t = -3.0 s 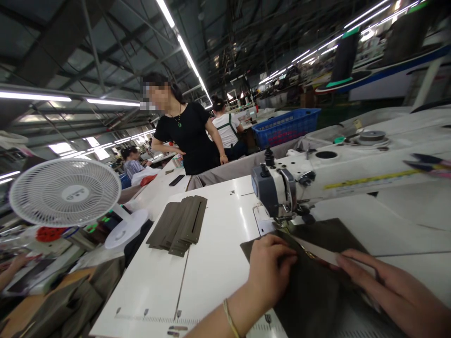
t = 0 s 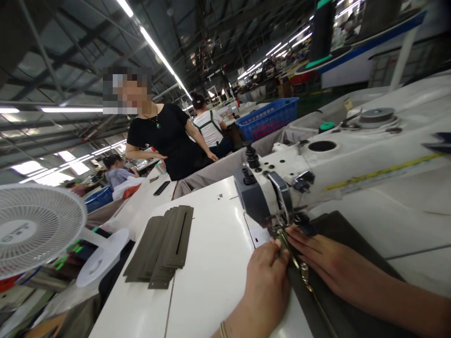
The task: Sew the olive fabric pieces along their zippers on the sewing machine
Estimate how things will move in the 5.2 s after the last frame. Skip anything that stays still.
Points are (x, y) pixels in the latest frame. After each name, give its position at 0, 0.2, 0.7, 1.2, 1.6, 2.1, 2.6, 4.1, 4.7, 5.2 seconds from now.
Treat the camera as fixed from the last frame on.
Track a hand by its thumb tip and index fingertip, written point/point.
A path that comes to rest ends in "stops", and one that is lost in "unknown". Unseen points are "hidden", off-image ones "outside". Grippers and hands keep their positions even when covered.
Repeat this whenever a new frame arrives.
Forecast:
olive fabric piece with gold zipper: (337, 299) (339, 301) (333, 294) (330, 267) (331, 279) (325, 269) (320, 253) (323, 245) (322, 239) (315, 233)
left hand: (281, 266)/(291, 251) (286, 262)/(294, 254) (284, 265)/(291, 251) (291, 271)/(295, 258) (292, 269)/(294, 259) (289, 270)/(292, 260) (282, 257)/(286, 251) (288, 275)/(293, 261) (291, 276)/(298, 266) (282, 259)/(289, 254)
right hand: (305, 256)/(281, 243) (306, 253)/(282, 242) (302, 248)/(280, 241) (335, 314)/(306, 288) (314, 283)/(294, 265) (315, 280)/(291, 258) (303, 257)/(280, 238) (310, 284)/(292, 259) (322, 282)/(294, 273) (313, 257)/(286, 253)

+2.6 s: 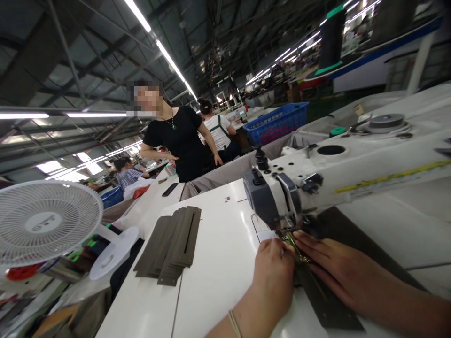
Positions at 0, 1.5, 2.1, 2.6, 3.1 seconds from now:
olive fabric piece with gold zipper: (331, 258) (335, 250) (334, 244) (327, 238) (325, 235)
left hand: (292, 261)/(295, 255) (297, 279)/(303, 265) (300, 280)/(308, 271) (292, 263)/(298, 258) (292, 264)/(293, 252)
right hand: (313, 262)/(290, 241) (321, 290)/(302, 263) (334, 288)/(304, 277) (324, 262)/(295, 257) (313, 257)/(293, 249)

